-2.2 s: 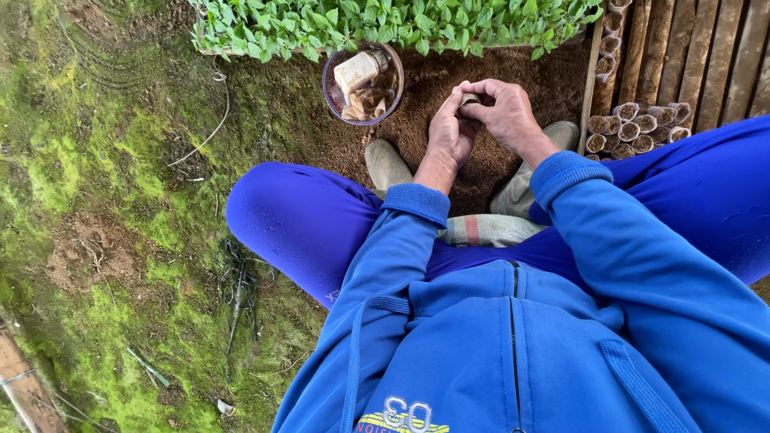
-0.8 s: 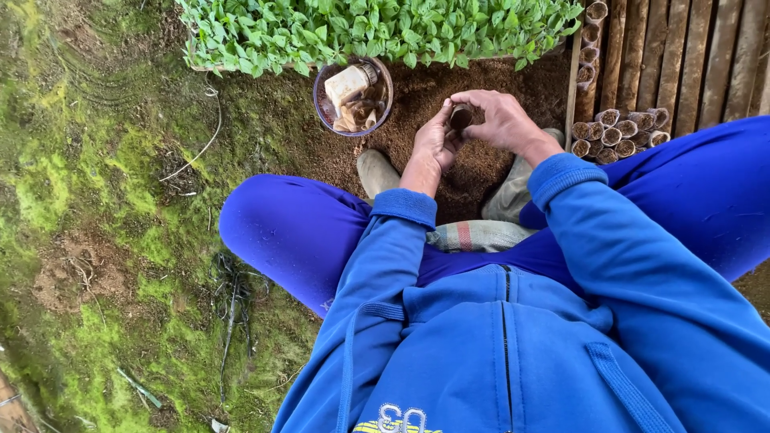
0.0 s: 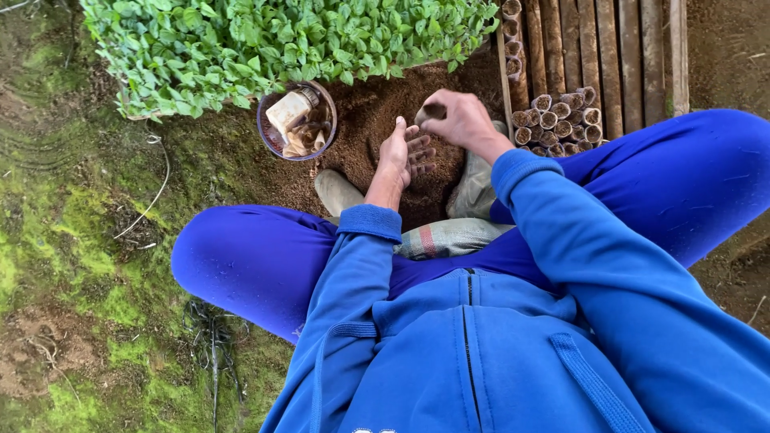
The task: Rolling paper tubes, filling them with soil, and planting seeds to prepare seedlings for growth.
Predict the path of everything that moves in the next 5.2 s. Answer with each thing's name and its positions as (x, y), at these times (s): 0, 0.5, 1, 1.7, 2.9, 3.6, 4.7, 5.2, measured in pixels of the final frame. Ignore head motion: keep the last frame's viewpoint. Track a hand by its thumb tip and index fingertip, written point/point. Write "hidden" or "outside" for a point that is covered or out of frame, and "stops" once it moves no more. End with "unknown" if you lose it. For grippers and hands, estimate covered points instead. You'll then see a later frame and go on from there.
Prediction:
soil-filled paper tube: (432, 113) (525, 76) (519, 90) (518, 98) (520, 84) stops
left hand: (397, 118)/(415, 129) (416, 120)/(424, 128) (417, 123)/(424, 131) (417, 129)/(422, 131) (381, 124)/(392, 132) (360, 140)/(364, 154) (348, 150)/(358, 155) (346, 150)/(356, 156)
right hand: (425, 126)/(425, 106) (522, 85)/(529, 76) (512, 98)/(524, 92) (515, 110)/(524, 101) (411, 109)/(416, 91) (409, 147)/(411, 133) (323, 146)/(335, 148) (322, 115)/(318, 117)

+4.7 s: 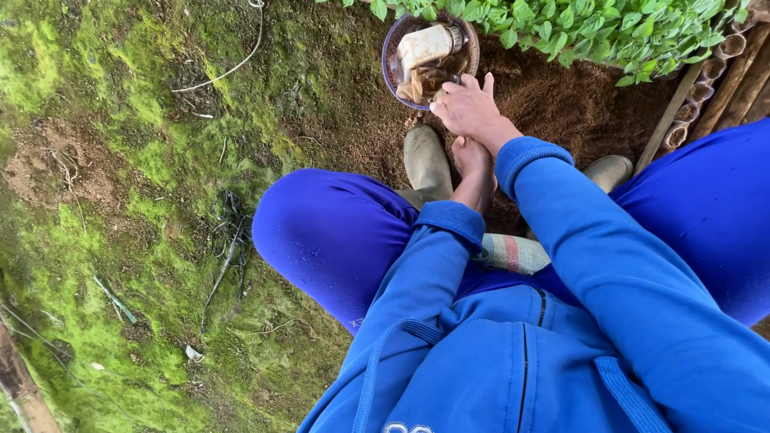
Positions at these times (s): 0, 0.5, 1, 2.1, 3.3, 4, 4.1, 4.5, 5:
tan paper tube: hidden (449, 79) (508, 130) (526, 134) (525, 137) (514, 146) stops
left hand: (469, 130)/(470, 136) (466, 128)/(469, 137) (477, 115)/(499, 124) (514, 130)/(505, 118) (529, 140)/(516, 151) (513, 150)/(509, 159) (514, 150)/(509, 157) (504, 130)/(507, 140) (500, 133)/(499, 138)
right hand: (439, 108)/(446, 114) (467, 80)/(456, 78) (532, 120)/(520, 118) (546, 140)/(545, 122) (532, 147)/(533, 139) (519, 155)/(524, 140) (521, 154)/(526, 139) (526, 151)/(534, 136) (521, 147)/(532, 135)

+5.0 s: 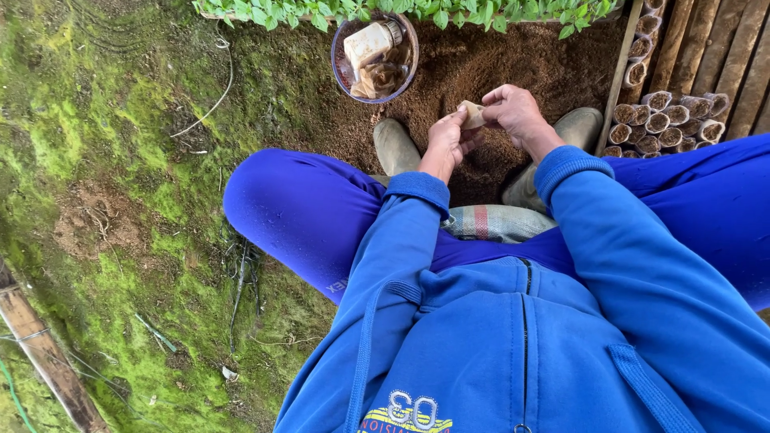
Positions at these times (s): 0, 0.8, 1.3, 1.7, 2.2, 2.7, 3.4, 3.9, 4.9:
tan paper tube: (472, 114) (470, 109) (470, 110) (471, 103) (473, 100) (483, 103) (490, 99) (484, 100) (477, 99)
left hand: (460, 104)/(461, 111) (461, 102)/(468, 106) (456, 99)/(461, 108) (459, 97)/(468, 100) (463, 94)/(474, 97) (475, 93)/(487, 101) (492, 103)/(482, 108) (474, 101)/(473, 110) (471, 99)/(473, 107)
right hand: (479, 110)/(487, 97) (483, 104)/(484, 95) (498, 149)/(497, 143) (504, 105)/(500, 101) (498, 100)/(488, 85) (491, 103)/(493, 99) (496, 100)/(495, 106) (497, 94)/(496, 98) (491, 99)/(486, 82)

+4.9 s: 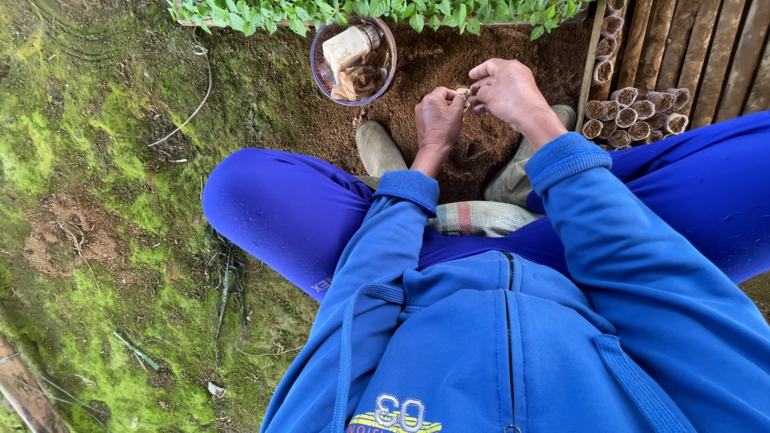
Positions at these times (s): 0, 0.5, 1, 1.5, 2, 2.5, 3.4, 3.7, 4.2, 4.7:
right hand: (476, 94)/(471, 78) (474, 104)/(472, 100) (490, 90)/(480, 83) (482, 106)/(503, 76) (462, 128)/(467, 125) (476, 85)/(482, 94) (475, 102)/(480, 103) (491, 88)/(487, 91) (493, 91)/(478, 87) (488, 101)/(473, 78)

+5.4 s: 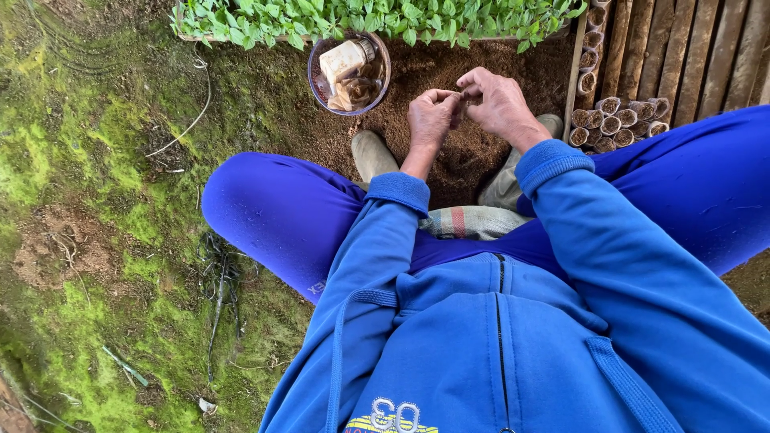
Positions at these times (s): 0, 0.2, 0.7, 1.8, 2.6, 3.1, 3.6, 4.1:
left hand: (457, 96)/(458, 98) (456, 96)/(457, 98) (433, 94)/(461, 109) (446, 95)/(456, 94) (444, 95)/(452, 89) (437, 90)/(449, 86) (440, 92)/(452, 86) (434, 92)/(447, 90)
right hand: (463, 110)/(461, 84) (458, 111)/(459, 93) (461, 107)/(457, 91) (475, 95)/(471, 92) (462, 104)/(468, 100) (476, 101)/(476, 87) (468, 111)/(456, 108) (468, 137)/(479, 123)

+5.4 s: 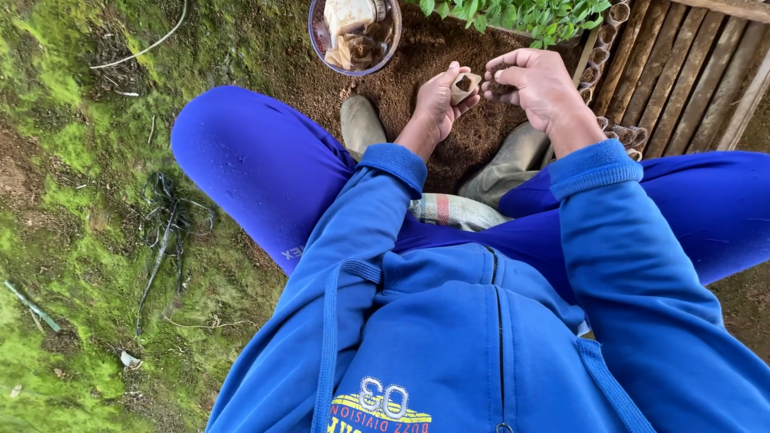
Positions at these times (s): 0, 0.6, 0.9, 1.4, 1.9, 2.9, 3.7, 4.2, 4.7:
right hand: (499, 74)/(490, 69) (495, 86)/(477, 73) (491, 87)/(473, 75) (481, 90)/(471, 77) (496, 105)/(475, 79) (479, 114)/(465, 95) (471, 120)/(479, 112) (441, 142)/(452, 137) (482, 114)/(480, 110)

